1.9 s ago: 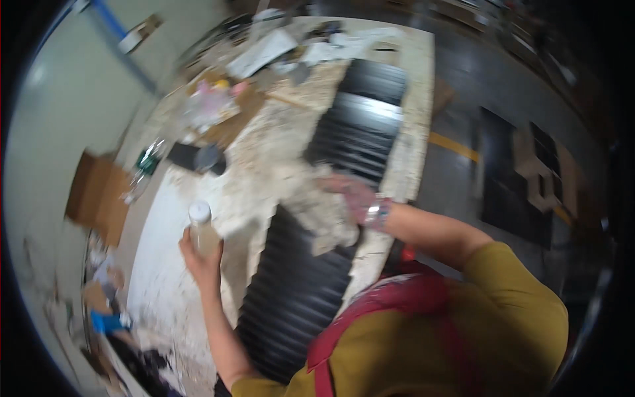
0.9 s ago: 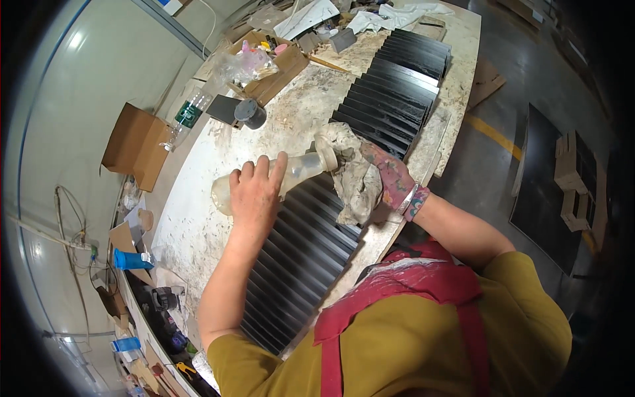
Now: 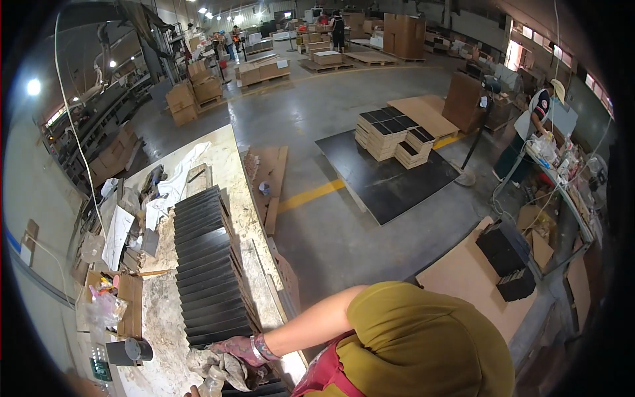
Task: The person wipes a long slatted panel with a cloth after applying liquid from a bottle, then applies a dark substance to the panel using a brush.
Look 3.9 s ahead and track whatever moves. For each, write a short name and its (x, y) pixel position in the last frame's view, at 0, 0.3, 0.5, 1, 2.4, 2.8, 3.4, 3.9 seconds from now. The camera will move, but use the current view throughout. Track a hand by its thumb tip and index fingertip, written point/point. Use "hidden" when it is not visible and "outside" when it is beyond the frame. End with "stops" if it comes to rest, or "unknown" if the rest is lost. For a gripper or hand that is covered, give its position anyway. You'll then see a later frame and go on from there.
clear bottle with white cap: (209, 389) outside outside outside stops
stained gray-white cloth: (220, 368) (223, 368) (227, 329) (258, 238) (187, 171) (236, 166) (163, 209) (198, 216)
left hand: outside/(193, 390) outside outside outside (182, 210)/(178, 208) (180, 203)/(172, 201) (173, 208)/(161, 211) (193, 214)/(185, 208)
right hand: (208, 348)/(205, 358) (211, 347)/(202, 355) (221, 316)/(211, 334) (259, 213)/(244, 224) (187, 174)/(184, 176) (231, 162)/(225, 168) (212, 209)/(196, 189) (218, 218)/(202, 201)

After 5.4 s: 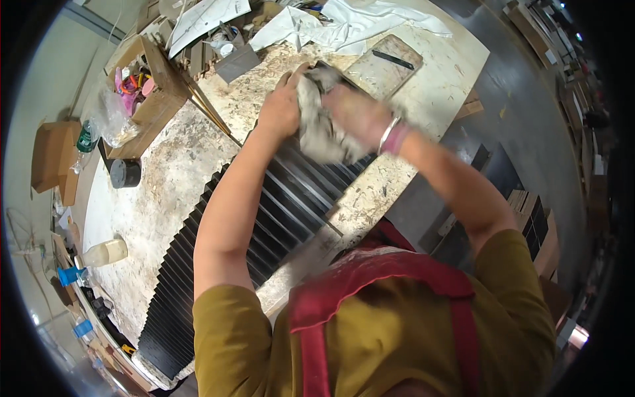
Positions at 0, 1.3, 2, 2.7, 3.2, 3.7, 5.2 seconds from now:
stained gray-white cloth: (325, 119) (357, 190) (275, 97) (205, 105) (309, 140) (324, 158) (254, 177)
left hand: (305, 87)/(308, 65) (318, 164)/(297, 144) (301, 123)/(292, 110) (209, 86)/(204, 77) (288, 142)/(285, 113) (294, 137)/(292, 108) (255, 190)/(255, 171)
right hand: (341, 109)/(336, 98) (401, 193)/(375, 158) (315, 184)/(339, 135) (315, 182)/(335, 130) (298, 161)/(284, 129) (305, 179)/(302, 162) (273, 238)/(276, 202)

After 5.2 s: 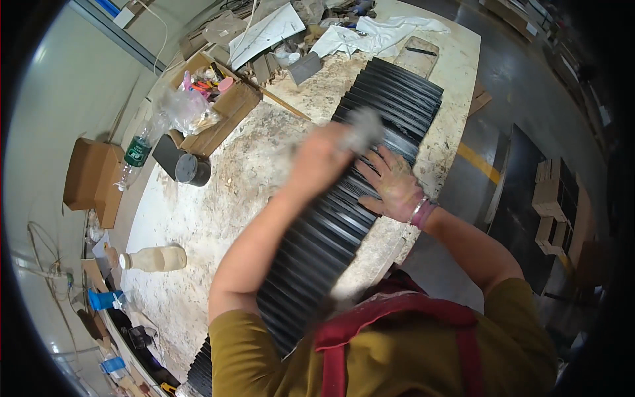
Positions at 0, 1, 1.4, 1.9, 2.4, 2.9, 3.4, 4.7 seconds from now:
stained gray-white cloth: (347, 137) (311, 140) (375, 111) (438, 196) (423, 238) (398, 244) (358, 280) (270, 268)
left hand: (349, 149)/(349, 130) (306, 146)/(307, 128) (304, 135)/(301, 114) (284, 171)/(271, 145) (298, 200)/(293, 177) (291, 199)/(288, 175) (351, 282)/(324, 254) (278, 273)/(281, 258)
right hand: (365, 203)/(364, 166) (360, 201)/(357, 163) (352, 120)/(360, 107) (435, 199)/(438, 159) (425, 240)/(416, 224) (400, 258)/(385, 244) (403, 305)/(392, 263) (308, 274)/(308, 235)

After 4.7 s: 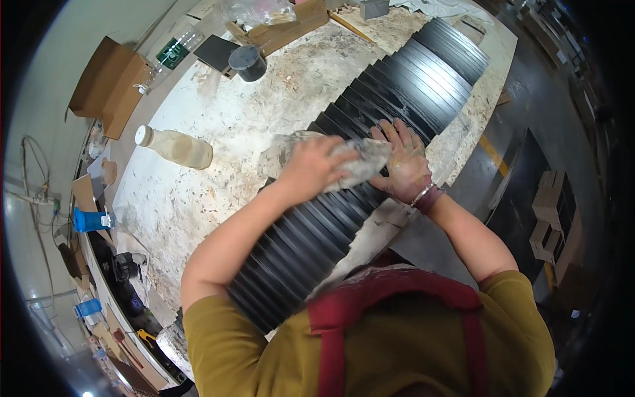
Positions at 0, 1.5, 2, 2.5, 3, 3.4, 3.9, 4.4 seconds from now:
clear bottle with white cap: (177, 147) (177, 147) (177, 147) (177, 147) (177, 147) (177, 147) (177, 147) (186, 131)
stained gray-white cloth: (332, 161) (448, 194) (451, 244) (275, 250) (276, 201) (215, 127) (278, 202) (306, 227)
left hand: (340, 168)/(350, 148) (330, 126)/(325, 101) (332, 133)/(332, 107) (266, 254)/(252, 234) (313, 193)/(316, 172) (205, 130)/(199, 115) (225, 196)/(232, 179) (199, 138)/(175, 131)
right hand: (369, 176)/(378, 133) (450, 185)/(439, 149) (455, 239)/(445, 222) (420, 223)/(407, 194) (328, 226)/(336, 187) (329, 222)/(330, 178) (316, 188)/(303, 166) (363, 234)/(340, 225)

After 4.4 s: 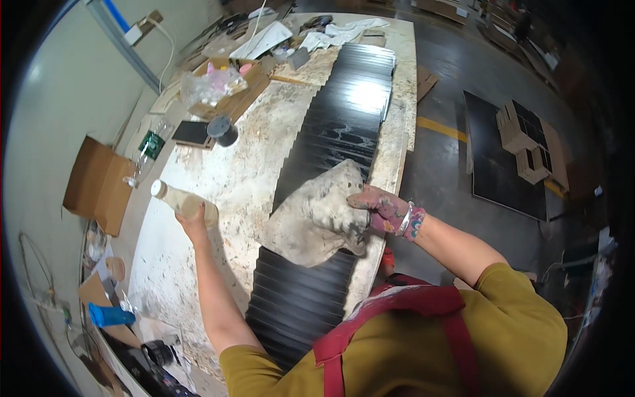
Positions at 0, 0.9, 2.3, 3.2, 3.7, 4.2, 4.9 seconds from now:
clear bottle with white cap: (187, 203) (269, 226) (202, 254) (183, 278) stops
stained gray-white cloth: (317, 215) (317, 222) (319, 216) (304, 271) (273, 218) (305, 227) (308, 245)
left hand: (201, 204)/(177, 206) (259, 243)/(259, 205) (222, 263)/(189, 250) (274, 288)/(281, 271) (269, 230)/(259, 215) (283, 218)/(271, 202) (362, 252)/(343, 232)
right hand: (362, 197)/(343, 203) (349, 179)/(326, 178) (348, 176)/(325, 184) (323, 243)/(299, 248) (290, 213)/(280, 216) (325, 229)/(314, 231) (318, 229)/(306, 238)

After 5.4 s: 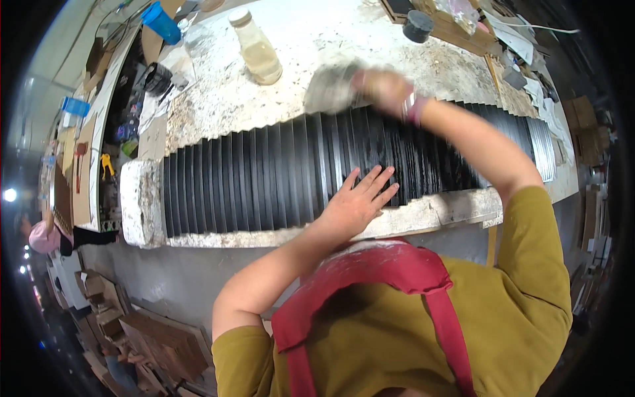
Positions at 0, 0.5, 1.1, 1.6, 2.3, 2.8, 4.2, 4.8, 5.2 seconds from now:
stained gray-white cloth: (337, 89) (362, 207) (289, 150) (286, 136) (233, 115) (250, 146) (227, 259) (199, 183) (202, 179)
left hand: (377, 213)/(392, 185) (345, 215)/(328, 182) (322, 220)/(306, 190) (308, 228)/(282, 203) (293, 222)/(246, 211) (291, 221)/(258, 208) (250, 222)/(220, 213) (251, 230)/(235, 216) (248, 229)/(229, 216)
right hand: (362, 95)/(354, 93) (387, 209)/(372, 210) (323, 133)/(307, 141) (313, 122)/(293, 126) (266, 145)/(248, 147) (264, 134)/(255, 138) (231, 236)/(210, 234) (222, 173)/(208, 181) (217, 158)/(204, 167)

